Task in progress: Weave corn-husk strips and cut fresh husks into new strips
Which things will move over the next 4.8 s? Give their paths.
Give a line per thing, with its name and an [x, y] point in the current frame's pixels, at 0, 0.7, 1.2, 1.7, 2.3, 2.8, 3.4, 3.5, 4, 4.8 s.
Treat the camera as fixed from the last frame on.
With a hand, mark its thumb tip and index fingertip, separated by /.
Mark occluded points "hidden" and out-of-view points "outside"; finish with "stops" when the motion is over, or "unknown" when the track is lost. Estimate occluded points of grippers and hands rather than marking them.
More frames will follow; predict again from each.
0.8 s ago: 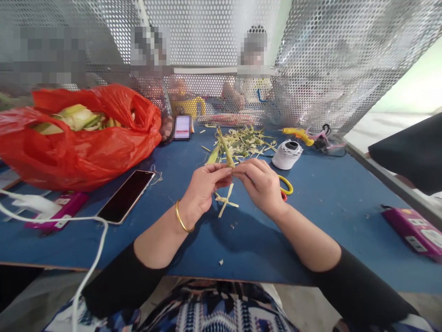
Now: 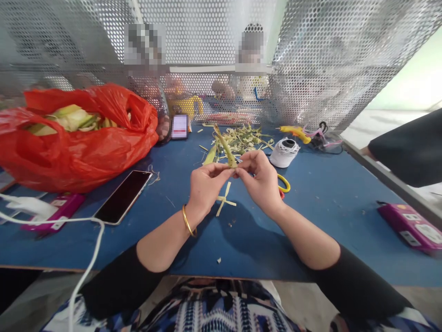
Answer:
right hand: [236, 170]/[243, 162] [236, 168]/[235, 173] [233, 168]/[234, 163] [235, 167]/[236, 170] [235, 168]/[236, 174] [235, 168]/[238, 172] [234, 169]/[234, 173] [235, 169]/[235, 173] [235, 167]/[239, 168] [234, 170]/[236, 172]

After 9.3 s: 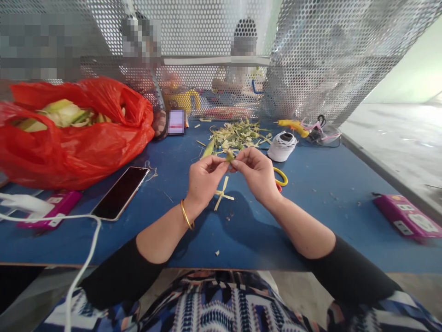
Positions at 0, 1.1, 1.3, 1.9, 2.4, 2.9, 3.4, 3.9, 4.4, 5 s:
twisted green corn-husk strip: [229, 157] [229, 158] [226, 158] [230, 158] [229, 161] [228, 161] [218, 158] [210, 150] [205, 148] [209, 151]
scissors with red and yellow handles: [278, 178] [278, 178] [278, 178] [278, 178] [278, 178] [278, 178] [260, 171] [246, 167] stops
left hand: [231, 163]/[230, 165] [228, 161]/[229, 168] [225, 159]/[225, 167] [229, 162]/[229, 164] [227, 161]/[227, 164] [227, 162]/[226, 164] [220, 158]/[218, 159] [215, 152]/[212, 153] [210, 150]/[207, 151] [213, 155]/[213, 152]
right hand: [232, 161]/[237, 163] [229, 163]/[233, 157] [229, 165]/[234, 163] [229, 165]/[233, 163] [225, 169]/[229, 171] [226, 166]/[229, 170] [266, 178]/[261, 169] [239, 177]/[239, 163] [236, 185]/[237, 165] [234, 181]/[235, 168]

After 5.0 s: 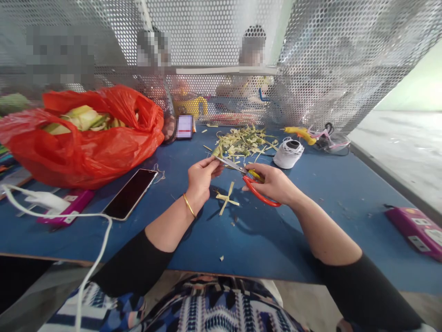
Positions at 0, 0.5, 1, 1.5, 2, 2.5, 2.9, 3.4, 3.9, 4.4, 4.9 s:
twisted green corn-husk strip: [216, 157] [216, 158] [217, 157] [218, 155] [212, 153] [212, 156] [212, 157] [213, 156] [220, 158] [220, 158] [224, 161]
scissors with red and yellow handles: [250, 175] [250, 176] [251, 177] [254, 175] [242, 177] [239, 177] [239, 177] [241, 177] [251, 184] [250, 196] [250, 196]
left hand: [219, 161]/[220, 157] [220, 161]/[216, 159] [221, 161]/[218, 159] [217, 157]/[217, 154] [212, 155]/[211, 155] [214, 159]/[215, 153] [213, 160]/[215, 154] [214, 159]/[216, 154] [219, 156]/[219, 158] [222, 157]/[221, 160] [225, 158]/[225, 163]
right hand: [240, 187]/[241, 174] [242, 184]/[239, 174] [242, 187]/[240, 177] [239, 181]/[241, 166] [235, 187]/[237, 170] [233, 186]/[234, 174] [233, 186]/[234, 174] [234, 184]/[238, 182] [255, 188]/[254, 181] [265, 171]/[264, 172] [273, 164]/[266, 167]

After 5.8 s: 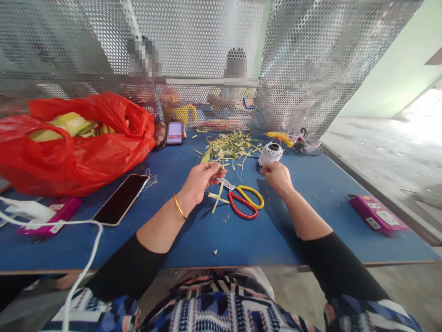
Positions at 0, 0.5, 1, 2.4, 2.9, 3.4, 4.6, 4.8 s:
twisted green corn-husk strip: [221, 165] [234, 172] [221, 164] [218, 167] [220, 168] [220, 168] [213, 164] [213, 164]
scissors with red and yellow handles: [238, 194] [238, 194] [238, 194] [238, 194] [238, 194] [238, 194] [236, 193] [259, 200]
spool of white thread: [271, 154] [271, 154] [258, 162] [292, 166] [298, 161] [295, 164] stops
left hand: [223, 163]/[221, 167] [239, 172]/[234, 171] [224, 165]/[218, 164] [215, 169]/[216, 168] [216, 170]/[216, 169] [218, 171]/[216, 167] [212, 166]/[210, 164] [212, 165]/[211, 162]
right hand: [265, 172]/[259, 174] [244, 179]/[239, 184] [250, 156]/[267, 152] [263, 157]/[272, 157] [262, 160]/[264, 154] unknown

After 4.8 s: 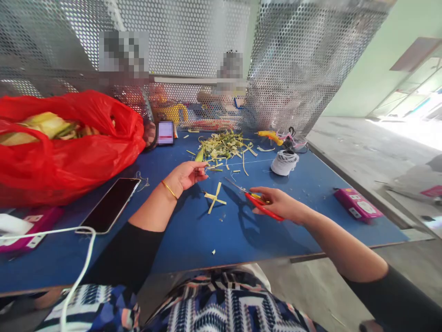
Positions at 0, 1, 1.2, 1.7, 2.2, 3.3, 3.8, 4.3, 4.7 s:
twisted green corn-husk strip: [208, 164] [208, 164] [208, 158] [215, 166] [220, 171] [222, 171] [224, 168] [226, 171] [238, 163]
scissors with red and yellow handles: [254, 198] [259, 188] [267, 194] [279, 194] stops
left hand: [206, 166]/[206, 163] [206, 165]/[204, 164] [207, 159]/[204, 161] [214, 165]/[213, 168] [219, 170]/[219, 172] [222, 171]/[220, 172] [226, 171]/[224, 171] [226, 171]/[225, 172] [219, 202]/[214, 194]
right hand: [252, 210]/[245, 192] [252, 190]/[253, 190] [265, 198]/[266, 191] [211, 174]/[209, 165] [215, 172]/[220, 175] [257, 178]/[252, 180] [220, 170]/[221, 174] [223, 172]/[223, 176] [239, 164]/[237, 168]

